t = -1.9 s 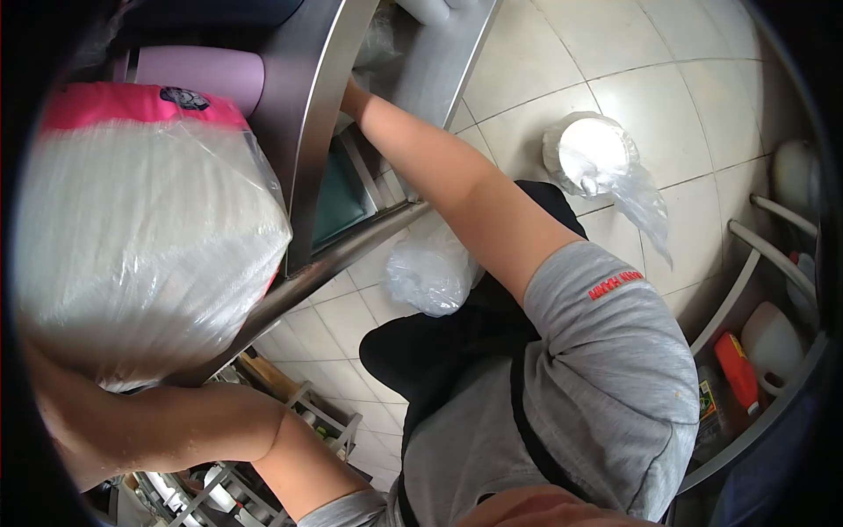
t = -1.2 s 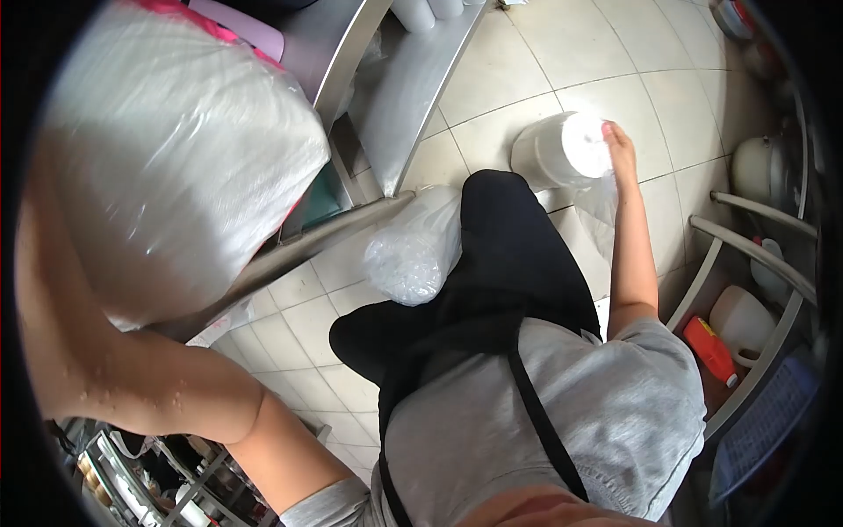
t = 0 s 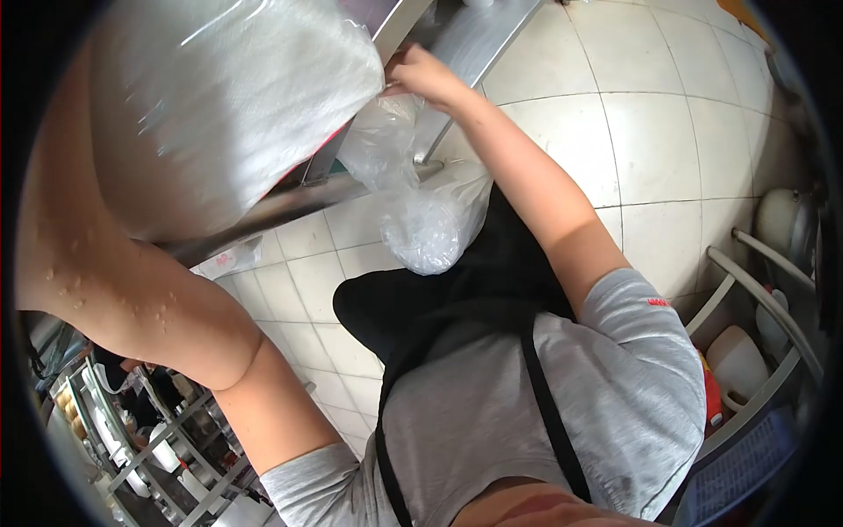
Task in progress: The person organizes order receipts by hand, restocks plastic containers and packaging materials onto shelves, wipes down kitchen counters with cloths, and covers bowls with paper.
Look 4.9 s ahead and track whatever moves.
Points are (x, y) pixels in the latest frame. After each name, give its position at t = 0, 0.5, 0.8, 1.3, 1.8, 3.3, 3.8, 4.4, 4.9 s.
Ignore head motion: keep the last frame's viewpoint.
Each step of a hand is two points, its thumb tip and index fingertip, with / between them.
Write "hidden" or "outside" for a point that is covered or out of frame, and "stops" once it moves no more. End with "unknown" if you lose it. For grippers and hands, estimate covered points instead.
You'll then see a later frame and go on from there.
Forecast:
white container stack in open plastic sleeve: (382, 132) (391, 154) stops
round white stack in tied clear bag: (432, 225) (449, 235) (574, 161) (530, 18) (495, 29) hidden (462, 17) hidden hidden
napkin pack with pink top: (224, 105) (235, 120) (227, 129) (231, 121) (239, 96) hidden (464, 85) (446, 84) (482, 44)
right hand: (377, 62)/(376, 62) (462, 209)/(469, 194) (645, 131)/(630, 116) outside (473, 16)/outside (538, 260)/(505, 132) (470, 143)/(476, 99) (483, 58)/(484, 52) (478, 30)/(473, 24)

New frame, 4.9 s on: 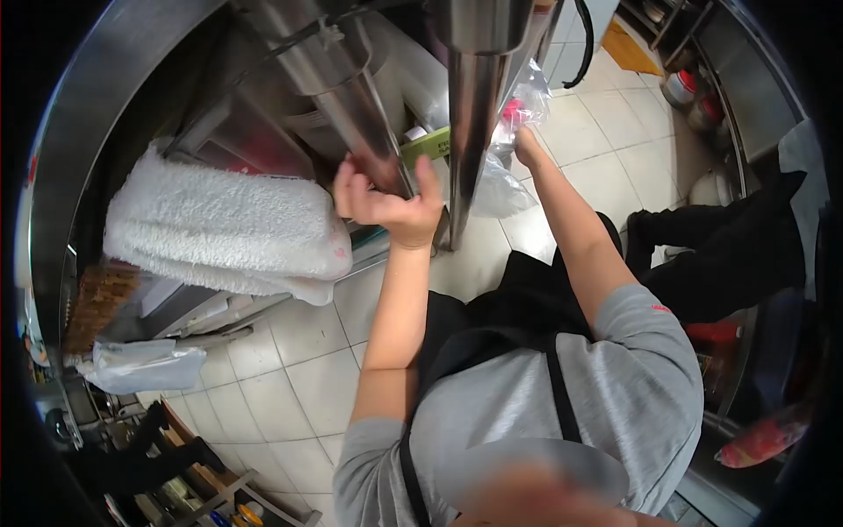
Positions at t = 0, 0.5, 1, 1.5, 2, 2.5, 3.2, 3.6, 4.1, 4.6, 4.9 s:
left hand: (429, 156)/(360, 163) (415, 157)/(352, 152) (411, 161)/(355, 157) (407, 163)/(351, 168) (399, 185)/(354, 174) (404, 202)/(363, 192) (420, 424)/(406, 423) (411, 524)/(409, 519) outside outside outside
right hand: (510, 115)/(502, 113) (563, 157)/(545, 157) (533, 161)/(527, 161) (520, 178)/(525, 184) (489, 222)/(506, 232) (500, 231)/(495, 247) unknown

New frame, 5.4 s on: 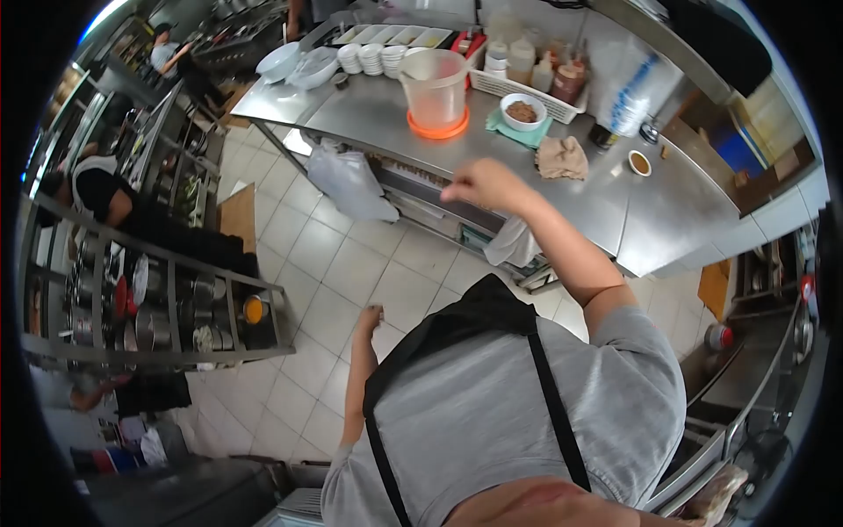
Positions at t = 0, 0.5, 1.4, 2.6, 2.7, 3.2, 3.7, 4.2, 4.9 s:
translucent plastic tub: (435, 90) (432, 88) (434, 100) (660, 389) (665, 410) (731, 374) (775, 371) hidden hidden
orange lid: (437, 124) (437, 124) (435, 131) (630, 368) (640, 383) (705, 363) (764, 347) (799, 374) (801, 363)
metal spoon: hidden (413, 77) (421, 89) (672, 394) (673, 411) (736, 378) (779, 373) hidden hidden
left hand: (382, 302)/(381, 304) (400, 140)/(400, 142) (407, 120)/(401, 119) (633, 347)/(641, 350) (647, 362)/(653, 365) (713, 345)/(713, 350) (774, 340)/(771, 343) (799, 374)/(803, 371) (802, 358)/(805, 358)
right hand: (447, 192)/(460, 182) (435, 57)/(438, 55) (438, 65)/(447, 62) (683, 384)/(714, 356) (697, 398)/(716, 382) (749, 377)/(755, 374) (783, 383)/(786, 386) unknown

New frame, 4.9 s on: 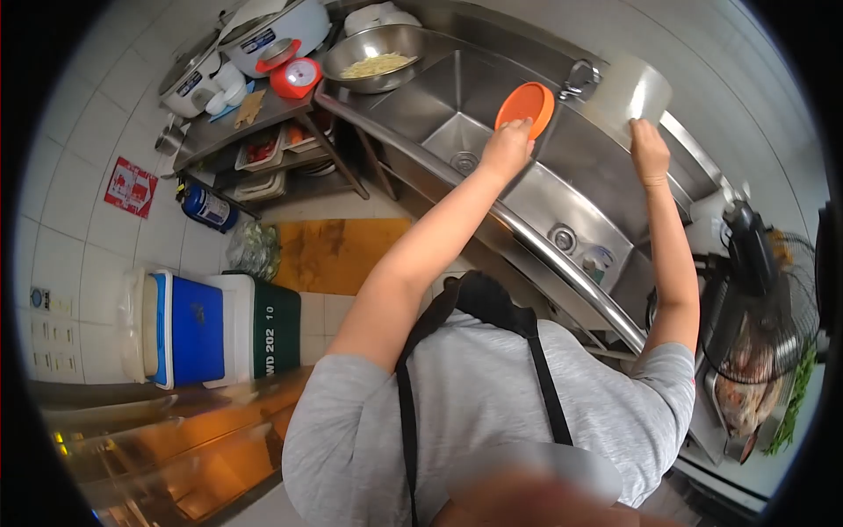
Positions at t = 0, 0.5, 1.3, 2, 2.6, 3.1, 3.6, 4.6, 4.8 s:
translucent plastic tub: (626, 97) (364, 54) (176, 174) (150, 168) (174, 138) stops
orange lid: (524, 112) (350, 105) (193, 184) (167, 176) (186, 150) stops
metal spoon: hidden (375, 57) (187, 174) (161, 166) hidden hidden hidden hidden hidden
yellow-tan cloth: (249, 109) (249, 109) (234, 114) (182, 152) (254, 121) (233, 97) (230, 111) (230, 111) (234, 104)
small round metal tin: (277, 51) (277, 51) (277, 51) (277, 51) (277, 51) (277, 51) (236, 53) (151, 130) hidden
left hand: (531, 138)/(528, 115) (324, 109)/(330, 106) (179, 196)/(183, 193) (156, 184)/(160, 183) (177, 156)/(180, 158) (191, 149)/(189, 149) (183, 165)/(180, 164) (182, 203)/(183, 203) (190, 175)/(191, 174)
right hand: (636, 125)/(634, 117) (380, 39)/(386, 24) (217, 132)/(221, 120) (178, 159)/(173, 156) (241, 124)/(234, 122) (223, 95)/(218, 87) (236, 59)/(237, 56) (150, 129)/(151, 125) (206, 117)/(209, 111)

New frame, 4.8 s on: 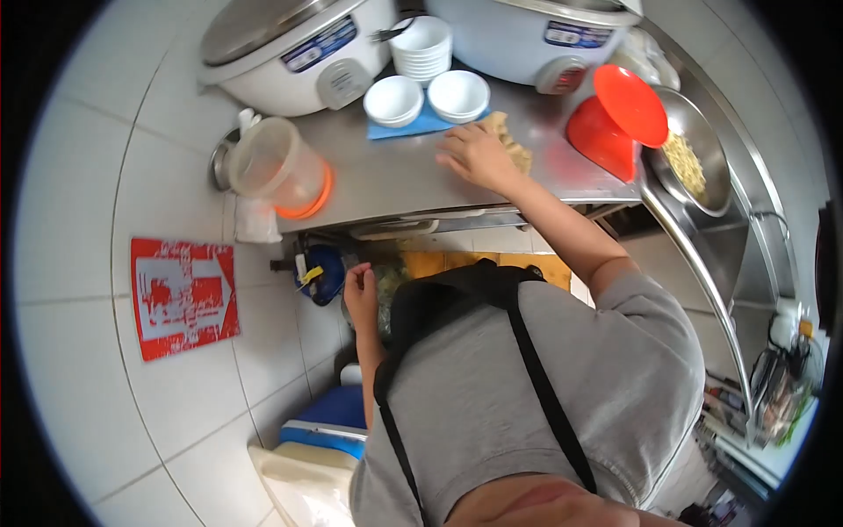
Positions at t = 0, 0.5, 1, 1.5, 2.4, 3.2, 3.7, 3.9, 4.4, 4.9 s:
yellow-tan cloth: (506, 142) (548, 145) (653, 198) (652, 139) (629, 159) (629, 159) hidden hidden hidden hidden
red kitchen scale: (615, 123) (615, 123) (617, 115) (588, 140) (585, 131) (585, 131) hidden hidden hidden hidden
left hand: (369, 269)/(369, 266) (507, 186)/(508, 179) (648, 152)/(597, 106) (604, 162)/(597, 139) (582, 167)/(575, 141) (722, 398)/(715, 394) (733, 429)/(726, 426) (732, 447)/(726, 444) (714, 484)/(712, 481) (716, 480)/(715, 477)
right hand: (442, 158)/(440, 141) (539, 164)/(541, 139) (667, 205)/(670, 193) (664, 153)/(667, 137) (662, 214)/(665, 201) (681, 459)/(680, 460) (712, 496)/(711, 497) (695, 521)/(693, 522) outside outside

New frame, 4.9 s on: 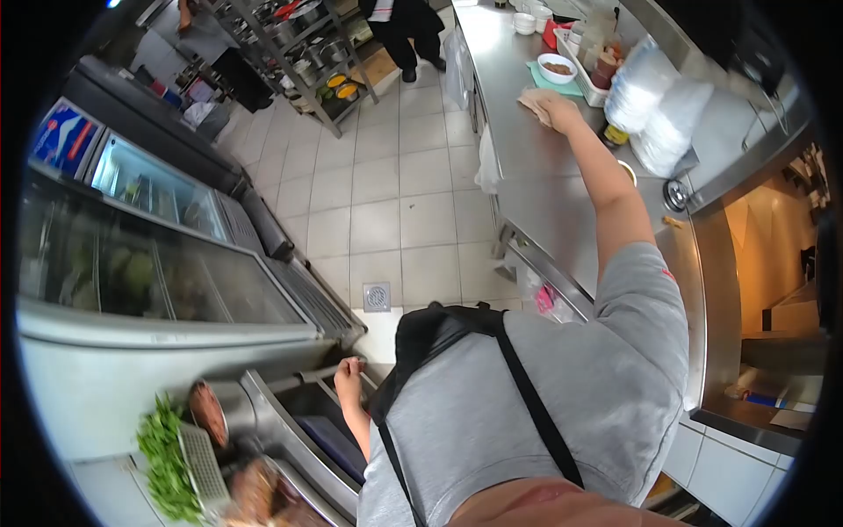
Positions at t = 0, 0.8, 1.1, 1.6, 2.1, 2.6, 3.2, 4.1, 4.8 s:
beige cloth: (540, 105) (519, 44) (488, 39) (540, 101) (485, 23) (472, 2) (539, 67) (532, 59) (532, 59)
white bowl of minced meat: (556, 69) (556, 69) (556, 69) (557, 67) (491, 9) outside (522, 30) stops
left hand: (353, 354)/(358, 358) (385, 92)/(386, 98) (481, 31)/(485, 31) (541, 64)/(558, 36) (474, 5)/outside outside (510, 29)/(524, 11) unknown
right hand: (542, 103)/(535, 97) (498, 29)/(517, 28) (470, 40)/(480, 31) (518, 91)/(540, 95) (469, 31)/(480, 29) (452, 2)/outside (531, 69)/(551, 63) (533, 6)/(544, 2) (526, 6)/(539, 2)

